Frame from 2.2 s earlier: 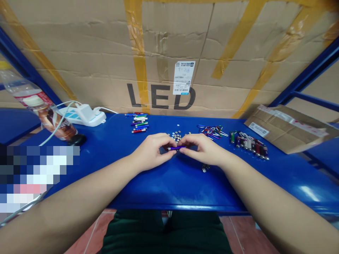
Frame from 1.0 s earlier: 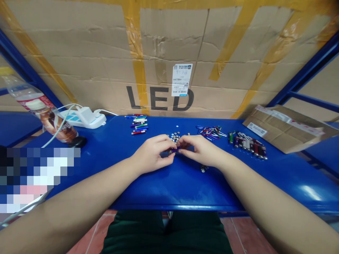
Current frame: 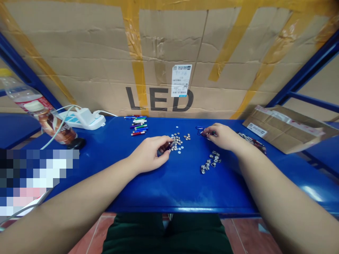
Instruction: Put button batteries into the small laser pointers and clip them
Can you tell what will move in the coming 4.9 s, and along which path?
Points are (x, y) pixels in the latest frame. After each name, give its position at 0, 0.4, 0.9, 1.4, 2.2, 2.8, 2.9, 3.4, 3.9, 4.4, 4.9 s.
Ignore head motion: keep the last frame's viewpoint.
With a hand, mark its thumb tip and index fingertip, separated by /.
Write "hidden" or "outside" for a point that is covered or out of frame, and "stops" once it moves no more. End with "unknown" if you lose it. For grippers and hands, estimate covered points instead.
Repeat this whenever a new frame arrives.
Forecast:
purple laser pointer: (165, 147) (162, 143) (163, 143) (166, 145) (168, 145) (168, 145) (168, 145) (172, 152) (225, 139) (232, 138) hidden
purple carabiner clip: hidden hidden (209, 132) (196, 130) (176, 137) (174, 140) (177, 142) (178, 147) (228, 124) (232, 129) hidden
left hand: (168, 151)/(174, 145) (166, 147)/(167, 142) (168, 146)/(168, 143) (170, 147)/(172, 144) (173, 142)/(170, 150) (171, 141)/(167, 150) (172, 141)/(168, 150) (175, 156)/(174, 157) (173, 161)/(174, 157) (172, 161)/(173, 158) (172, 162)/(173, 160)
right hand: (208, 135)/(202, 134) (210, 137)/(204, 134) (210, 134)/(208, 135) (193, 133)/(193, 125) (178, 139)/(179, 134) (173, 146)/(178, 142) (175, 147)/(179, 143) (178, 149)/(178, 148) (224, 123)/(225, 123) (230, 127)/(230, 128) unknown

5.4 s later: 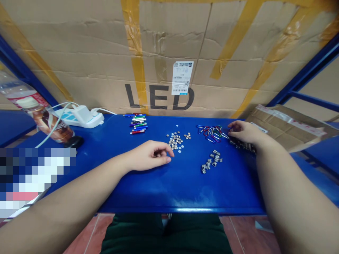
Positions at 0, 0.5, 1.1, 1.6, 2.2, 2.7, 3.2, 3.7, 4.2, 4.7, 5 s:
silver carabiner clip: hidden hidden hidden hidden (227, 122) (202, 128) (200, 150) stops
red laser pointer: (138, 131) (138, 131) (138, 131) (138, 131) (138, 132) (144, 133) (156, 136) (158, 141) (158, 144) (138, 135) (136, 135)
left hand: (171, 161)/(173, 159) (171, 160)/(173, 159) (171, 162)/(172, 159) (159, 141)/(161, 142) (139, 134)/(140, 131) (146, 132)/(147, 132) (156, 137)/(159, 136) (162, 144)/(160, 141) (162, 146)/(160, 143) (140, 137)/(140, 134) (138, 136)/(138, 136)
right hand: (229, 133)/(227, 129) (240, 124)/(239, 121) (234, 131)/(232, 129) (224, 135)/(225, 136) (226, 126)/(229, 123) (204, 133)/(203, 128) (204, 147)/(201, 149) (189, 146)/(183, 143) (201, 143)/(196, 142) (203, 150)/(201, 151) (203, 148)/(201, 150)

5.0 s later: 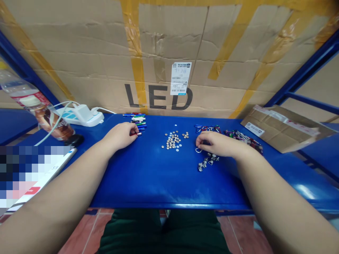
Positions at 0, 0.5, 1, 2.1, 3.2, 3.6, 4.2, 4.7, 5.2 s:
silver carabiner clip: (199, 150) (200, 144) hidden hidden (207, 131) stops
red laser pointer: (135, 134) (136, 134) (137, 132) (141, 132) (158, 142) (160, 143) (163, 145) stops
red carabiner clip: hidden hidden (207, 133) (190, 155) stops
silver button battery: hidden hidden hidden hidden hidden (177, 147) (170, 146) (169, 146) (168, 148)
left hand: (137, 135)/(137, 135) (138, 136)/(138, 135) (140, 132)/(140, 133) (144, 133)/(146, 133) (163, 145)/(162, 143) (164, 147)/(163, 145) (169, 151)/(168, 148) stops
right hand: (200, 147)/(199, 149) (203, 145)/(203, 144) (206, 129)/(205, 126) (192, 150)/(189, 148) (187, 146)/(181, 145) (181, 146)/(178, 149) (173, 147)/(172, 145) (172, 146)/(169, 148) (171, 150)/(170, 152)

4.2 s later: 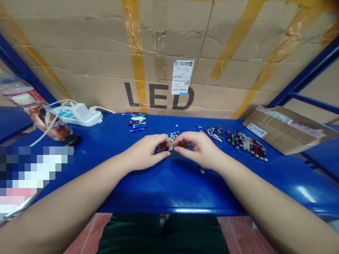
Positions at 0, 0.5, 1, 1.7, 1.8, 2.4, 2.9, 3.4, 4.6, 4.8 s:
red laser pointer: (165, 147) (165, 146) (164, 147) (164, 147) (164, 147) (161, 146) (164, 158) (164, 153) (166, 153) (167, 152)
silver button battery: (172, 147) (170, 147) (169, 149) (169, 149) (169, 148) (166, 147) (169, 161) (169, 155) hidden hidden
silver button battery: hidden hidden hidden hidden hidden hidden (188, 137) (188, 137) (174, 151) (173, 153)
left hand: (170, 153)/(169, 150) (170, 152)/(170, 148) (169, 152)/(169, 149) (169, 152)/(168, 150) (170, 154)/(169, 152) (169, 155)/(166, 150) (169, 163)/(167, 162) (169, 161)/(168, 158) (171, 159)/(172, 156) (171, 158)/(172, 156)
right hand: (175, 149)/(173, 147) (174, 147)/(171, 149) (173, 151)/(172, 154) (183, 148)/(177, 146) (177, 154)/(170, 152) (187, 142)/(183, 135) (194, 137)/(192, 136) (192, 139)/(188, 139) (177, 153)/(176, 156) (176, 156)/(176, 158)

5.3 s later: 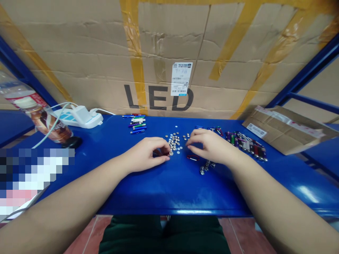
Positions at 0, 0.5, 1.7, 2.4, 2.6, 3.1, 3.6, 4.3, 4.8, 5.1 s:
silver button battery: (174, 163) (176, 170) (169, 158) (169, 160) (169, 158) (169, 154) (169, 153) hidden hidden hidden
silver button battery: hidden hidden hidden hidden (184, 139) (184, 139) (185, 139) (169, 150) stops
right hand: (188, 146)/(184, 147) (180, 179)/(176, 174) (173, 160)/(169, 162) (174, 165)/(167, 164) (182, 158)/(178, 157) (194, 147)/(191, 146) (189, 141)/(188, 141) (172, 153)/(173, 154) (171, 156)/(173, 158) (175, 154)/(173, 154)

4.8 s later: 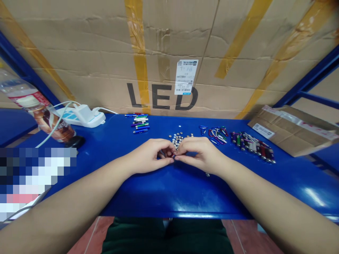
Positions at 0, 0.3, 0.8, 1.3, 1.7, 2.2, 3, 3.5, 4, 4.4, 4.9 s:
silver pointer end cap: hidden hidden (207, 170) (182, 152) (179, 153) stops
left hand: (173, 161)/(175, 157) (173, 161)/(174, 156) (172, 158)/(177, 153) (176, 158)/(178, 158) (177, 155)/(180, 158) stops
right hand: (176, 157)/(178, 160) (180, 155)/(178, 155) (209, 170)/(206, 171) (186, 151)/(186, 153) (182, 154)/(182, 156) (178, 152)/(183, 153) (178, 151)/(184, 159) (181, 153)/(187, 162) (179, 148)/(185, 159) (181, 152)/(186, 163) (180, 152)/(183, 160)

